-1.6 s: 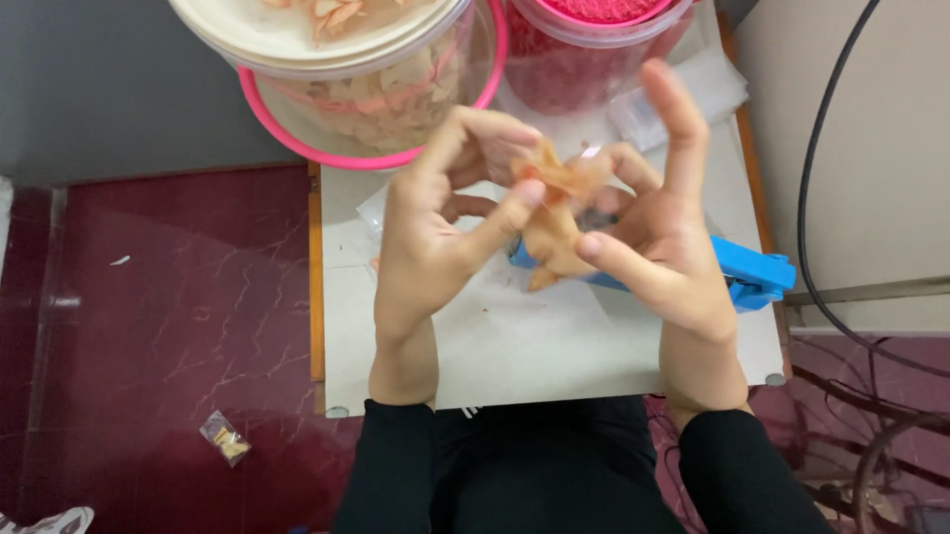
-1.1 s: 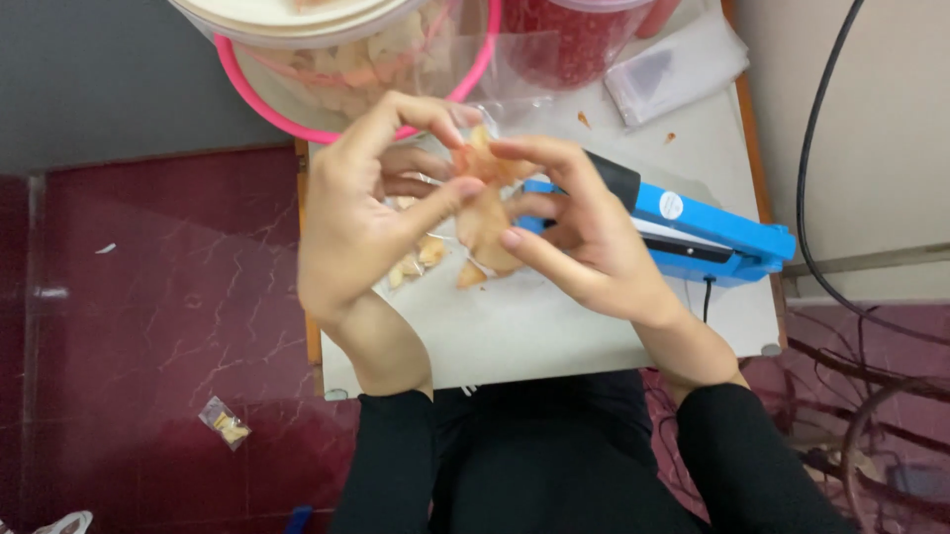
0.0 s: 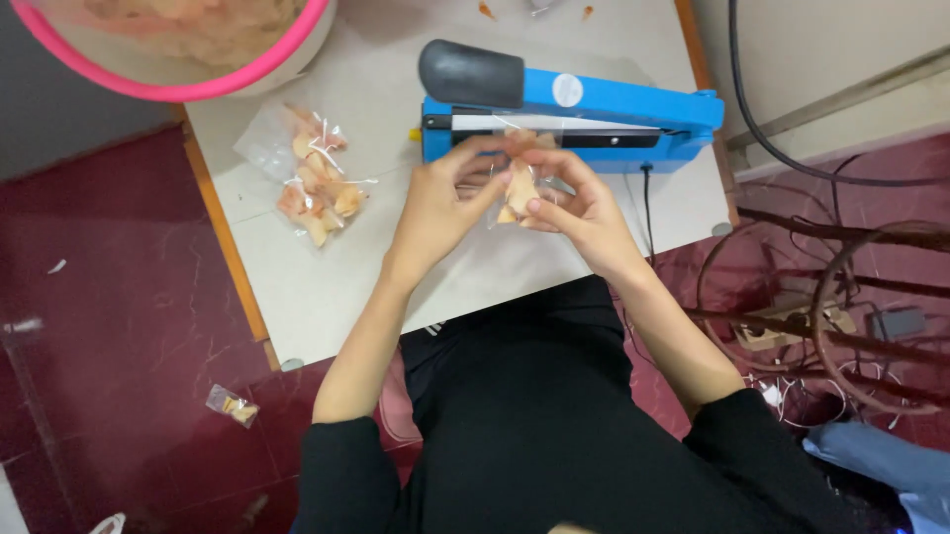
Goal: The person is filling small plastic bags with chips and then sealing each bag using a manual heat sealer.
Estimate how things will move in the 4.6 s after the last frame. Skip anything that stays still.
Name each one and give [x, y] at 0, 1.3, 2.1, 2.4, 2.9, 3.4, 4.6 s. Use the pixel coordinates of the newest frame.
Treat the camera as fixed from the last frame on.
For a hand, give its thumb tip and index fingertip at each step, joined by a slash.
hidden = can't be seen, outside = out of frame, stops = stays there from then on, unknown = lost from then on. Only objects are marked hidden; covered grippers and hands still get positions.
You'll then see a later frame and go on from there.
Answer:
small clear bag of chips: [521, 178] [554, 179] [556, 167] stops
blue heat sealer: [572, 119] [594, 107] [579, 91] [576, 90] [575, 105] [583, 104] [590, 94]
left hand: [515, 172]/[512, 139] outside outside outside [484, 11]/[483, 20] [486, 22]/[474, 28] [469, 49]/[474, 60]
right hand: [525, 201]/[523, 153] [565, 202]/[562, 164] [564, 189]/[557, 156] [563, 189]/[559, 156] [587, 190]/[575, 145] [509, 13]/outside [483, 25]/outside

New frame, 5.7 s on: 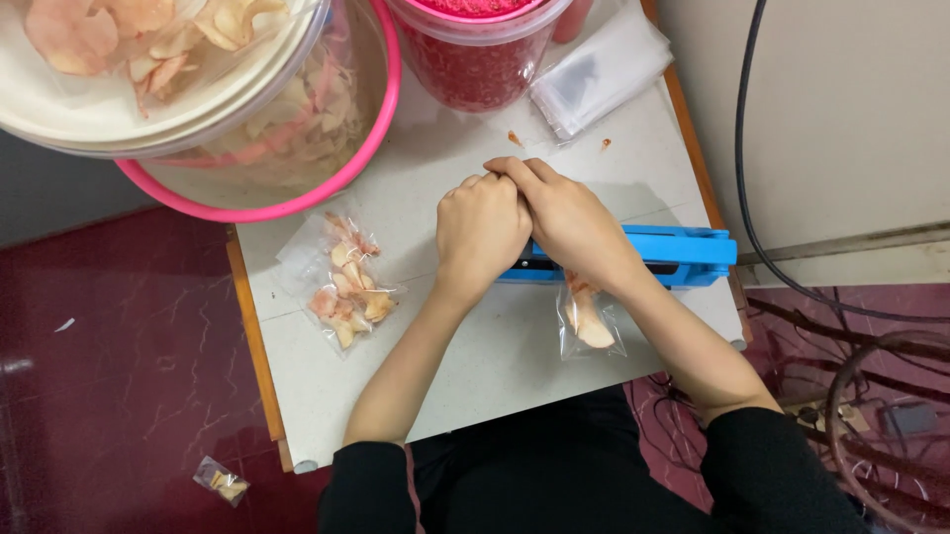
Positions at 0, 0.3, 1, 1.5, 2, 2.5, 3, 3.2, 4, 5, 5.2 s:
small clear bag of chips: [588, 314] [588, 314] [588, 314] [588, 314] [591, 315] [580, 335] [516, 379] [506, 401] [514, 305] [527, 281] [533, 281]
left hand: [505, 201]/[505, 207] [507, 197]/[507, 201] [554, 273]/[591, 265] [568, 339]/[565, 335] [578, 306]/[580, 314] [542, 307]/[570, 311] [504, 365]/[494, 333] [499, 397]/[487, 363] [475, 257]/[470, 252] [503, 244]/[472, 216] [509, 240]/[479, 215]
right hand: [525, 198]/[487, 166] [526, 193]/[488, 166] [680, 264]/[691, 233] [637, 323]/[611, 317] [593, 310]/[577, 297] [577, 342]/[566, 322] [510, 402]/[512, 381] [509, 411]/[500, 370] [552, 274]/[548, 239] [599, 229]/[608, 226] [603, 225]/[609, 222]

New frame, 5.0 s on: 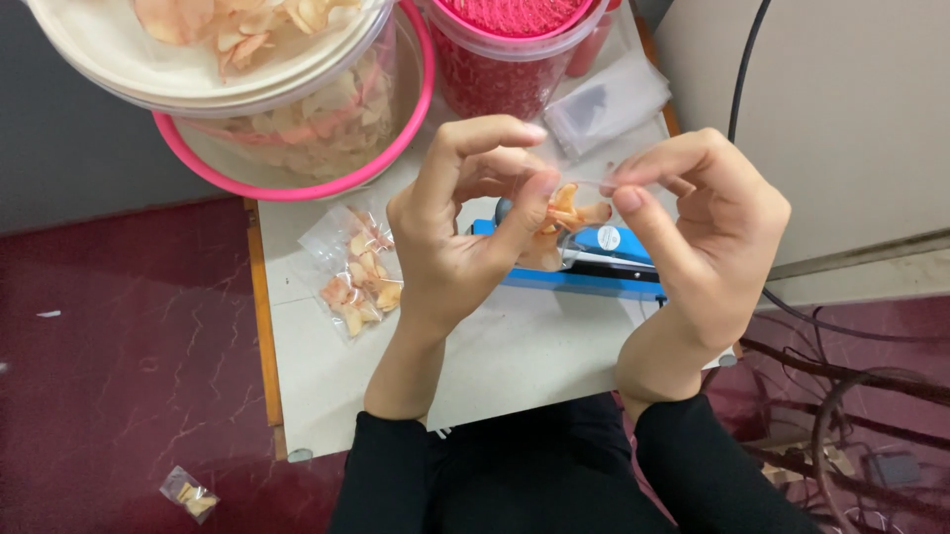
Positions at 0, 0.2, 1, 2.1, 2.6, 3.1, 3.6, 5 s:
small clear bag of chips: [564, 211] [569, 212] [576, 208] [585, 221] [583, 230] [585, 229] [570, 231] [586, 228]
left hand: [549, 171]/[528, 141] [554, 170]/[532, 143] [562, 172]/[552, 151] [589, 196]/[570, 201] [591, 206]/[574, 201] [585, 199]/[572, 200] [577, 190]/[563, 198] [591, 203]/[569, 210]
right hand: [624, 177]/[631, 177] [627, 174]/[631, 175] [604, 174]/[610, 173] [618, 183]/[622, 183] [606, 192]/[615, 198] [628, 183]/[632, 190] [619, 181]/[621, 180] [608, 202]/[614, 200]

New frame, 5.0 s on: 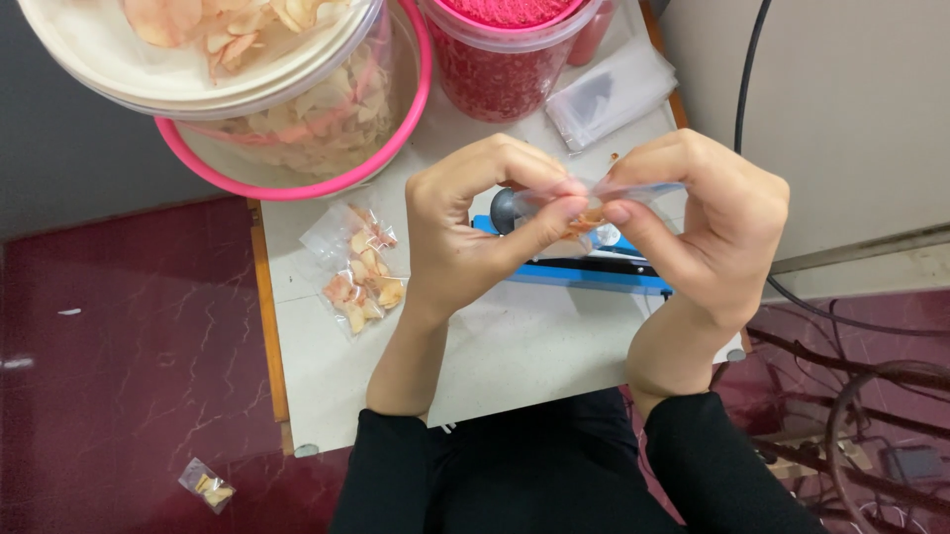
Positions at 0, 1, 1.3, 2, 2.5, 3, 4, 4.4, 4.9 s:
small clear bag of chips: [583, 220] [583, 220] [584, 223] [566, 203] [580, 204] [579, 198] [584, 203] [576, 215] [568, 222]
left hand: [588, 193]/[565, 201] [576, 206]/[558, 198] [568, 205]/[550, 193] [531, 171]/[519, 170] [545, 182]/[512, 123] [544, 172]/[577, 167] [546, 184]/[562, 145] [555, 192]/[575, 160] [559, 186]/[517, 124]
right hand: [607, 192]/[615, 190] [603, 188]/[619, 188] [611, 182]/[625, 184] [631, 157]/[648, 160] [659, 134]/[671, 157] [667, 145]/[665, 158] [700, 139]/[718, 120] [632, 165]/[632, 172] [613, 175]/[681, 114]

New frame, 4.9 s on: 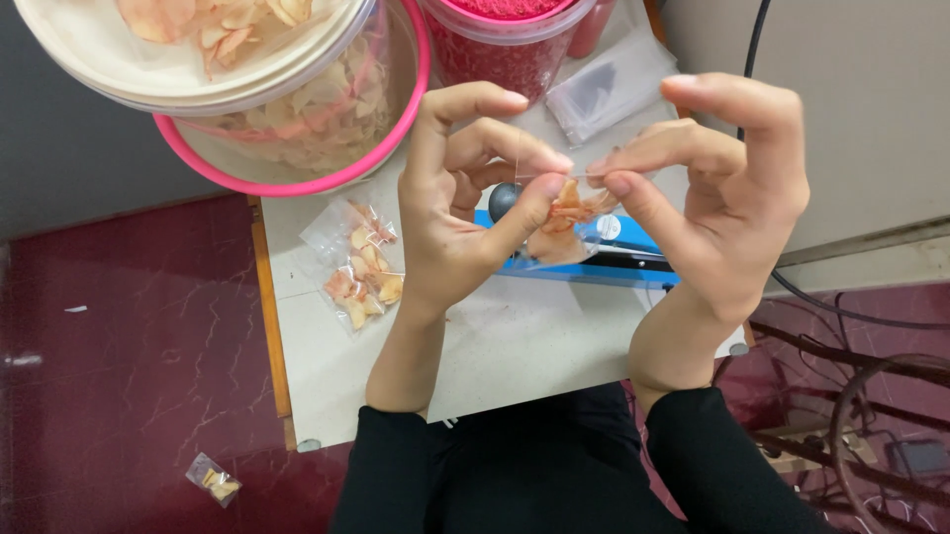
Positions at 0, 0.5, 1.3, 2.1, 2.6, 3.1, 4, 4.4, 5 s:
small clear bag of chips: [567, 212] [568, 215] [552, 214] [539, 215] [540, 235] [539, 239] [292, 289] [330, 266] [349, 269]
left hand: [557, 175]/[514, 112] [573, 183]/[539, 125] [557, 171]/[512, 146] [553, 177]/[506, 124] [577, 203]/[537, 162] [560, 195]/[519, 161] [308, 295]/[243, 248] [325, 270]/[261, 238] [343, 266]/[328, 240]
right hand: [613, 163]/[681, 100] [592, 163]/[601, 173] [591, 157]/[604, 166] [574, 166]/[584, 169] [576, 212]/[596, 199] [576, 193]/[629, 149] [319, 297]/[296, 209] [339, 267]/[303, 220] [347, 277]/[339, 233]

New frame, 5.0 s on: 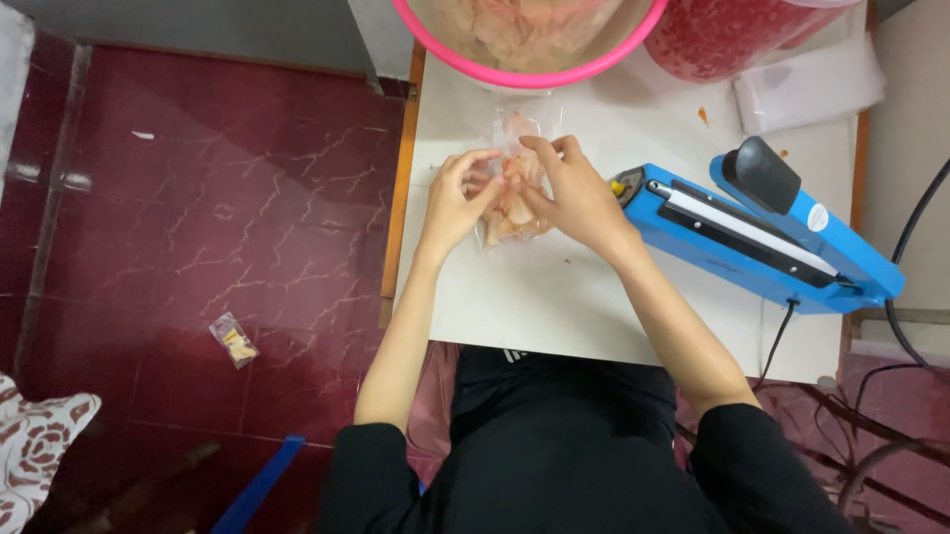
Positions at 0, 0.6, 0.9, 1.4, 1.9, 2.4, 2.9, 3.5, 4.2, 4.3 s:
left hand: [506, 180]/[499, 150] [509, 105]/[520, 85] outside outside outside outside outside outside outside outside
right hand: [521, 191]/[526, 146] [560, 182]/[552, 113] [680, 69]/outside outside outside outside outside outside outside outside

